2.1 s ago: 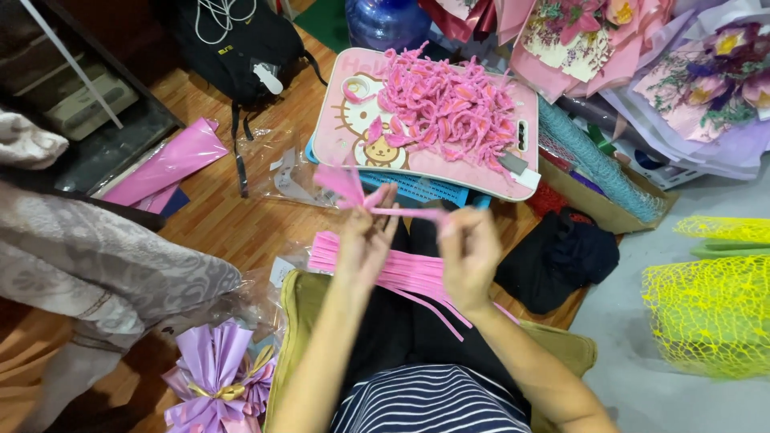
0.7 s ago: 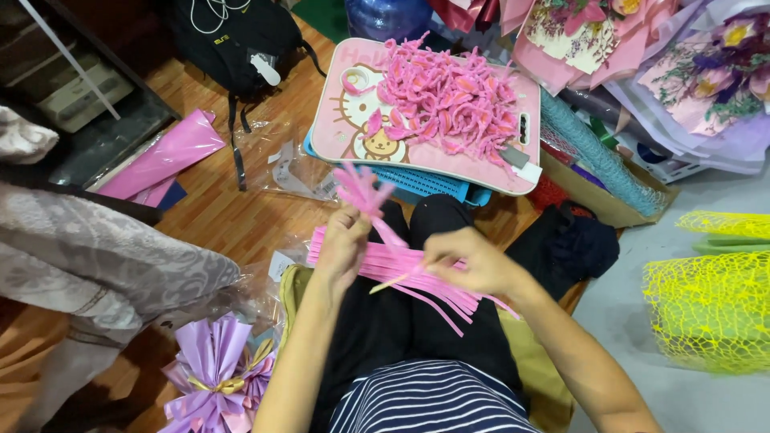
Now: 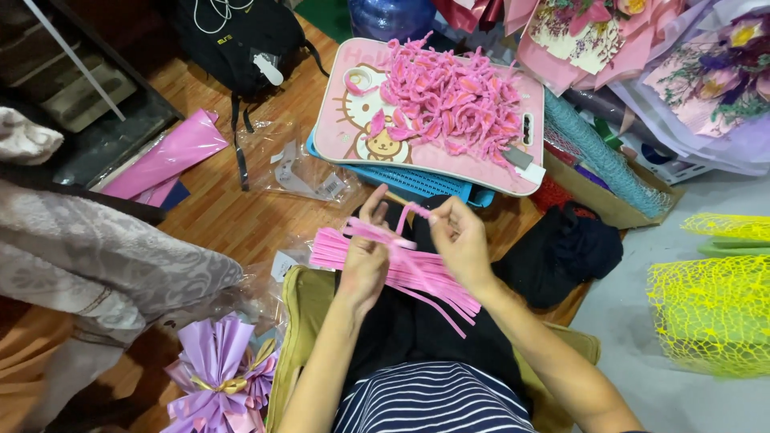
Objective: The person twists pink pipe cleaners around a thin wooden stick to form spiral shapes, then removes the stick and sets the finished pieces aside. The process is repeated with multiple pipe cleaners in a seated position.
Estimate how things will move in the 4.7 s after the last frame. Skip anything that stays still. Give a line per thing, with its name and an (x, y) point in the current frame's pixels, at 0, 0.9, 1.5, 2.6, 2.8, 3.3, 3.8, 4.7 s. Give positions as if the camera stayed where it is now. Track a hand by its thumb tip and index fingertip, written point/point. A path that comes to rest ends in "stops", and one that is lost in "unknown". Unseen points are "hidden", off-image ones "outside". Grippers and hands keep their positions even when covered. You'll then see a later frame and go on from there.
pink pipe cleaner flower piece: (385, 233) (391, 224) (394, 216) (381, 216) (385, 220) (351, 217) (341, 217) (369, 230)
thin wooden stick: (407, 203) (407, 213) hidden hidden hidden (422, 228) (403, 359) (403, 359)
left hand: (395, 231)/(404, 240) (402, 228)/(407, 223) (392, 219)/(389, 216) (387, 215)/(384, 225) (389, 224)/(387, 235) (351, 215)/(352, 222) (339, 226)/(339, 218) (369, 238)/(372, 231)
right hand: (431, 216)/(430, 216) (427, 230)/(428, 231) (420, 236)/(418, 228) (423, 240)/(412, 237) (423, 243)/(419, 242) (449, 225)/(445, 218) (404, 310)/(395, 306) (404, 241)/(408, 239)

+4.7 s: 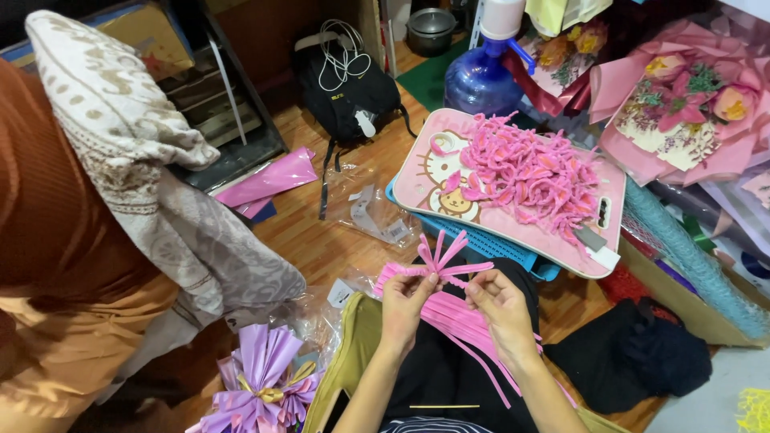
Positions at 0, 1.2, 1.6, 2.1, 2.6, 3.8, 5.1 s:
pink pipe cleaner flower piece: (438, 269) (437, 271) (440, 276) (432, 274) (420, 270) (412, 270) (445, 272)
left hand: (438, 275)/(441, 270) (434, 272)/(433, 277) (435, 277)/(435, 279) (428, 273)/(433, 281) (417, 268)/(423, 287) (410, 272)/(418, 279) (442, 270)/(443, 285)
right hand: (468, 286)/(472, 285) (459, 292)/(457, 282) (459, 296)/(453, 293) (452, 300)/(448, 295) (446, 306)/(453, 317) (483, 313)/(474, 322) (554, 253)/(551, 260)

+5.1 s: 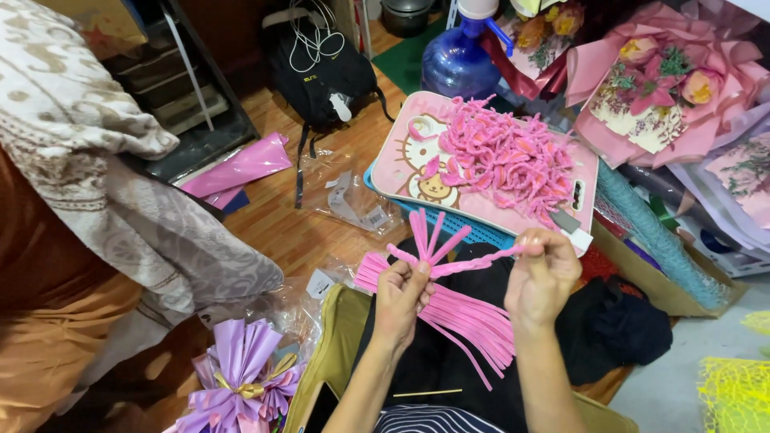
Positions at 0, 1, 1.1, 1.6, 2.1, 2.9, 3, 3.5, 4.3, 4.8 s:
pink pipe cleaner flower piece: (430, 262) (446, 254) (445, 253) (431, 244) (479, 299) (455, 281) (455, 282) (472, 295) (441, 264) (443, 263)
left hand: (426, 260)/(427, 276) (436, 268)/(434, 273) (434, 266)/(432, 271) (418, 254)/(420, 250) (483, 298)/(473, 325) (451, 282)/(448, 298) (453, 284)/(451, 300) (466, 298)/(473, 307) (442, 266)/(447, 277) (441, 265)/(448, 267)
right hand: (539, 241)/(535, 248) (449, 264)/(449, 252) (449, 265)/(455, 253) (449, 273)/(453, 274) (516, 201)/(522, 219) (487, 221)/(503, 204) (491, 224)/(500, 211) (506, 207)/(513, 205) (444, 254)/(409, 260) (457, 256)/(417, 231)

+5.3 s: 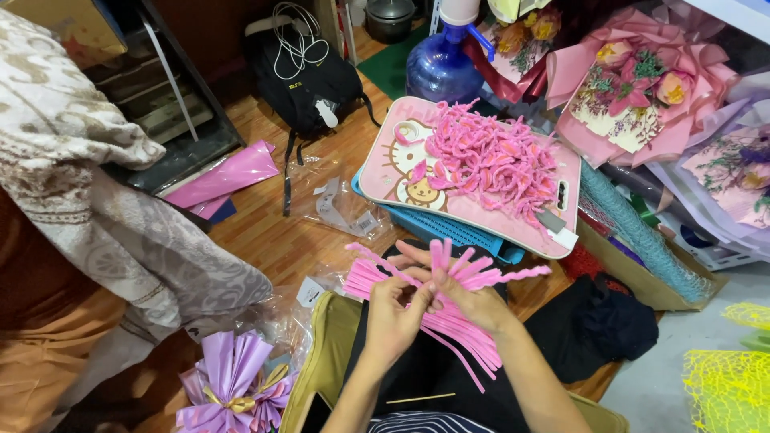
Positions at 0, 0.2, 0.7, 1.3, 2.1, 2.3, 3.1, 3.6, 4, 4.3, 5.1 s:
pink pipe cleaner flower piece: (448, 275) (456, 279) (469, 275) (476, 285) (452, 291) (443, 283) (450, 285) (477, 278) (488, 274) (486, 274) (454, 268)
left hand: (435, 281)/(442, 290) (450, 296)/(451, 304) (459, 287)/(461, 298) (452, 298)/(448, 323) (444, 309)/(425, 333) (443, 283)/(456, 262) (440, 283)/(441, 290) (469, 308)/(451, 295) (471, 298)/(441, 297) (466, 299)/(450, 309) (445, 273)/(449, 287)
right hand: (435, 272)/(398, 246) (440, 288)/(398, 256) (450, 264)/(406, 253) (470, 267)/(448, 302) (443, 266)/(432, 309) (445, 258)/(405, 285) (452, 259)/(398, 266) (489, 241)/(428, 244) (501, 233)/(435, 238) (498, 235)/(430, 234) (450, 266)/(414, 235)

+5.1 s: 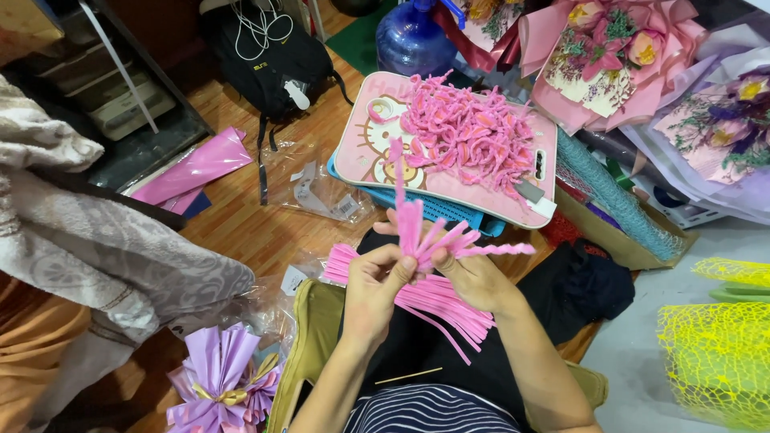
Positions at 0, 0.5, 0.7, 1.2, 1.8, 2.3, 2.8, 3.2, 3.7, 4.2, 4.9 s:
pink pipe cleaner flower piece: (427, 247) (434, 246) (445, 257) (457, 266) (467, 269) (444, 257) (437, 269) (432, 268) (437, 276) (433, 284) (417, 281)
left hand: (419, 253)/(424, 266) (434, 269)/(425, 295) (440, 286)/(417, 311) (457, 298)/(451, 308) (455, 302)/(440, 292) (441, 283)/(457, 292) (443, 293)/(447, 311) (432, 284)/(431, 314) (434, 280)/(437, 305) (428, 274)/(430, 306) (429, 262)/(431, 272)
right hand: (421, 246)/(384, 216) (420, 253)/(379, 247) (422, 254)/(382, 253) (451, 233)/(435, 279) (465, 235)/(447, 283) (443, 268)/(391, 242) (430, 276)/(390, 294) (436, 255)/(397, 272) (448, 259)/(412, 265) (465, 261)/(422, 276) (453, 264)/(449, 266)

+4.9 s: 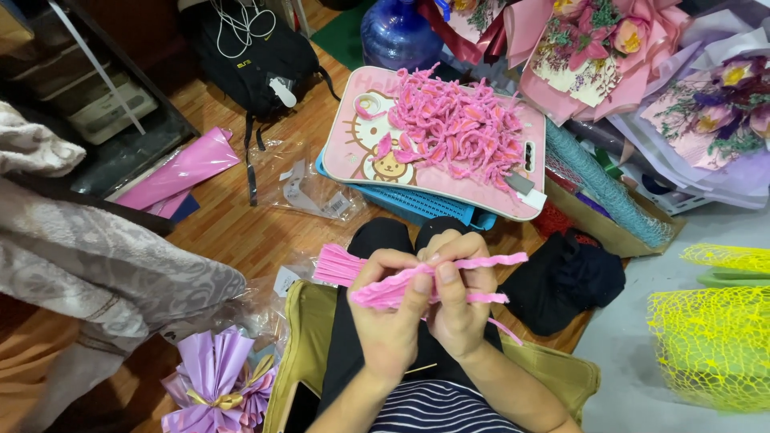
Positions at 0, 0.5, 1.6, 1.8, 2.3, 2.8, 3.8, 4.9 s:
pink pipe cleaner flower piece: (407, 284) (390, 270) (388, 257) (385, 254) (383, 255) (384, 257) (386, 255) (392, 255)
left hand: (418, 265)/(420, 274) (401, 253)/(400, 256) (393, 248)/(404, 250) (386, 246)/(401, 253) (391, 246)/(407, 254) (397, 248)/(410, 252) (399, 250)/(398, 243) (407, 256)/(392, 239)
right hand: (442, 266)/(439, 268) (416, 290)/(421, 248) (416, 261)/(434, 238) (414, 263)/(432, 247) (410, 262)/(411, 251) (411, 260)/(416, 241) (421, 263)/(425, 260) (423, 255)/(427, 232)

